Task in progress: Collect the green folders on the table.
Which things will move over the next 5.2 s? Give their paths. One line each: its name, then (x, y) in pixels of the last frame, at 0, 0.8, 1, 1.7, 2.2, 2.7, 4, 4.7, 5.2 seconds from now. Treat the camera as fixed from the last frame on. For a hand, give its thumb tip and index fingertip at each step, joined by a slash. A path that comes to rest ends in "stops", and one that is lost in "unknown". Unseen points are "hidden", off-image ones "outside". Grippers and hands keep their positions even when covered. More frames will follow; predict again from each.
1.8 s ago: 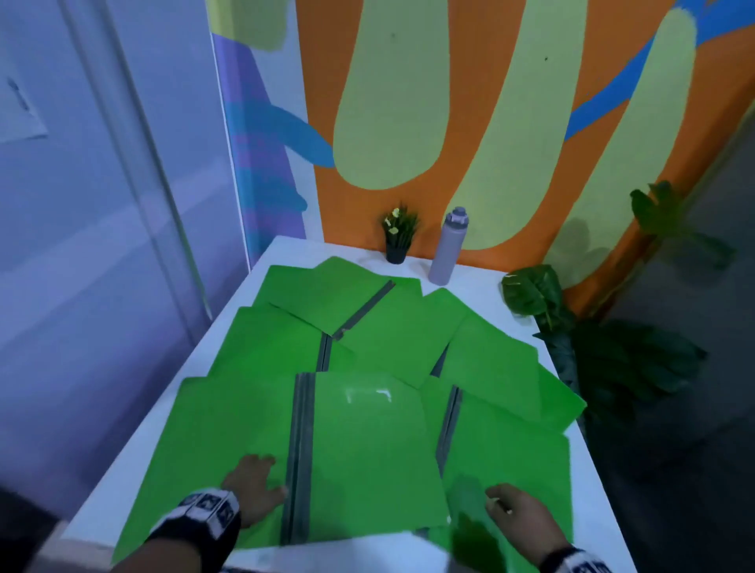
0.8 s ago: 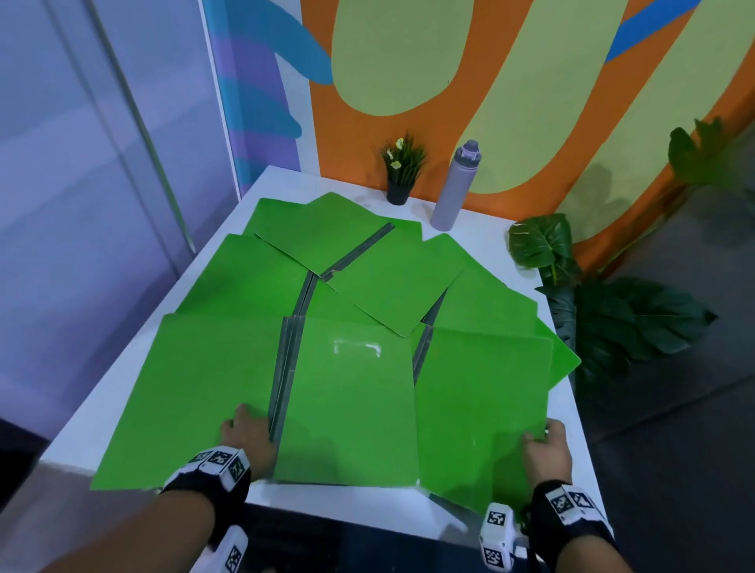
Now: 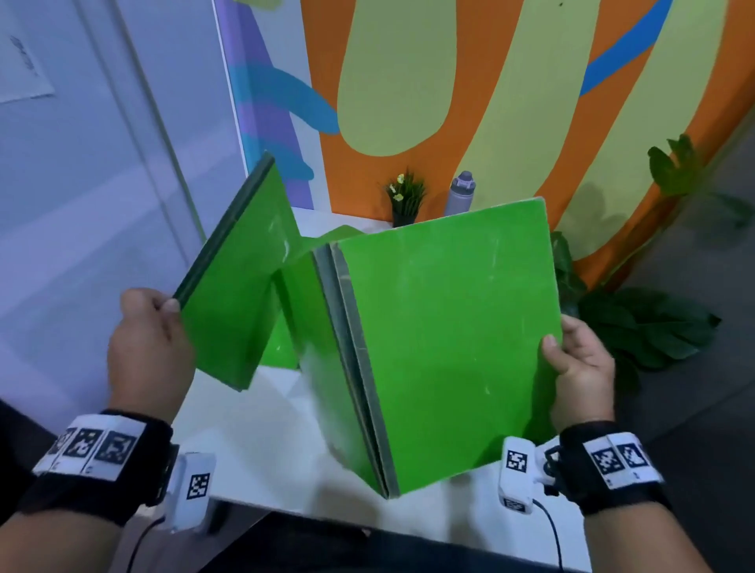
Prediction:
green folder with grey spine: (236, 281) (278, 353) hidden hidden hidden hidden hidden hidden hidden
green folder with grey spine: (425, 348) (358, 332) (339, 344) (318, 331) (318, 366) (286, 394) (415, 404) (413, 399) (416, 323)
green folder with grey spine: (366, 272) (366, 272) (366, 272) (366, 272) (366, 272) (338, 297) (338, 321) (320, 329) (330, 258)
green folder with grey spine: (281, 348) (281, 348) (281, 348) (281, 348) (281, 348) (191, 351) (215, 400) stops
green folder with grey spine: (458, 308) (458, 308) (458, 308) (459, 301) (454, 323) (434, 357) (452, 324) stops
green folder with grey spine: (553, 364) (553, 364) (553, 364) (553, 364) (553, 364) (542, 404) (548, 396) stops
green folder with grey spine: (288, 248) (288, 248) (288, 248) (288, 248) (288, 248) (248, 278) (252, 271) stops
left hand: (166, 300)/(164, 303) (270, 343)/(287, 338) (278, 346)/(278, 349) (266, 334)/(266, 342) (266, 366)/(263, 372) (230, 398)/(232, 404) (312, 371)/(302, 348) (310, 376)/(300, 375) (260, 289)/(266, 285)
right hand: (538, 343)/(544, 320) (418, 369)/(425, 352) (400, 364)/(414, 335) (413, 348)/(422, 325) (409, 382)/(408, 357) (399, 431)/(398, 401) (476, 420)/(478, 408) (472, 398)/(474, 385) (466, 362)/(473, 348)

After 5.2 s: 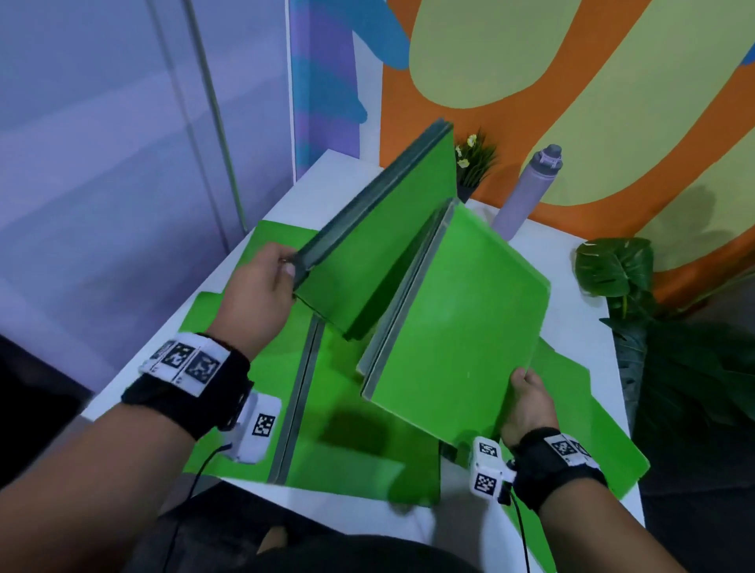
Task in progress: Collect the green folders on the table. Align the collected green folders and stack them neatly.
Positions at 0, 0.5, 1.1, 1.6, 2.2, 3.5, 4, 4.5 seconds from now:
green folder with grey spine: (460, 325) (418, 318) (434, 405) (465, 347) (406, 332) (320, 379) (324, 354) hidden
green folder with grey spine: (377, 234) (351, 263) hidden hidden hidden hidden hidden hidden
green folder with grey spine: (301, 396) (301, 396) (272, 378) (326, 330) (322, 314) hidden hidden hidden
green folder with grey spine: (560, 390) (560, 390) (560, 390) (560, 390) (560, 390) (464, 375) (436, 281) (319, 342)
left hand: (287, 262)/(295, 256) (301, 377)/(312, 354) (300, 407)/(281, 374) (278, 322)/(291, 275) (312, 349)/(329, 302) (253, 401)/(256, 392) (263, 367)/(264, 356) (300, 338)/(275, 358)
right hand: (512, 385)/(521, 367) (484, 377)/(487, 372) (497, 432)/(512, 409) (527, 395)/(539, 376) (463, 366)/(476, 346) (454, 435)/(457, 437) (524, 325)/(520, 327) (345, 445)/(340, 442)

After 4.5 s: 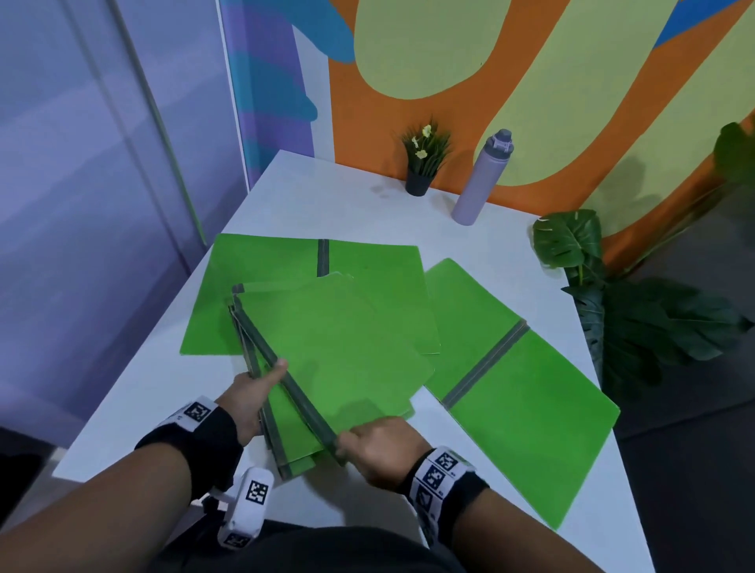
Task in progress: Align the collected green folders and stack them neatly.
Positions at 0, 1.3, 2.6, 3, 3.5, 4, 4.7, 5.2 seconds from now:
green folder with grey spine: (330, 360) (366, 391) hidden hidden hidden hidden hidden hidden
green folder with grey spine: (490, 366) (508, 366) (354, 366) (391, 346) (440, 358) (411, 357) (427, 374) (444, 321)
green folder with grey spine: (316, 262) (316, 262) (316, 262) (316, 262) (326, 307) (286, 374) (297, 385) (380, 285)
left hand: (290, 352)/(263, 376) (286, 407)/(271, 399) (313, 389)/(297, 380) (321, 358)/(315, 325) (313, 377)/(305, 352) (293, 410)/(255, 388) (309, 434)/(279, 435) (315, 309)/(325, 295)
right hand: (352, 452)/(346, 450) (501, 416)/(512, 416) (359, 447)/(355, 443) (454, 348)/(471, 341) (506, 379)/(506, 367) (472, 372)/(470, 360) (490, 391)/(487, 383) (489, 361)/(494, 359)

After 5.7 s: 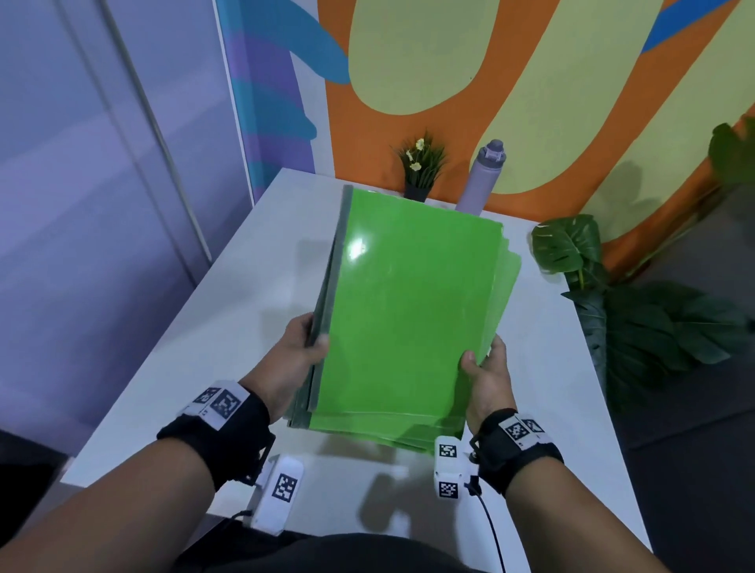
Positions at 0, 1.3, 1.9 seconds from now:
green folder with grey spine: (407, 307) (384, 338) (366, 308)
left hand: (329, 335)/(327, 318) (323, 355)/(312, 334) (321, 329)/(303, 334)
right hand: (463, 355)/(477, 332) (443, 370)/(445, 359) (433, 353)/(425, 337)

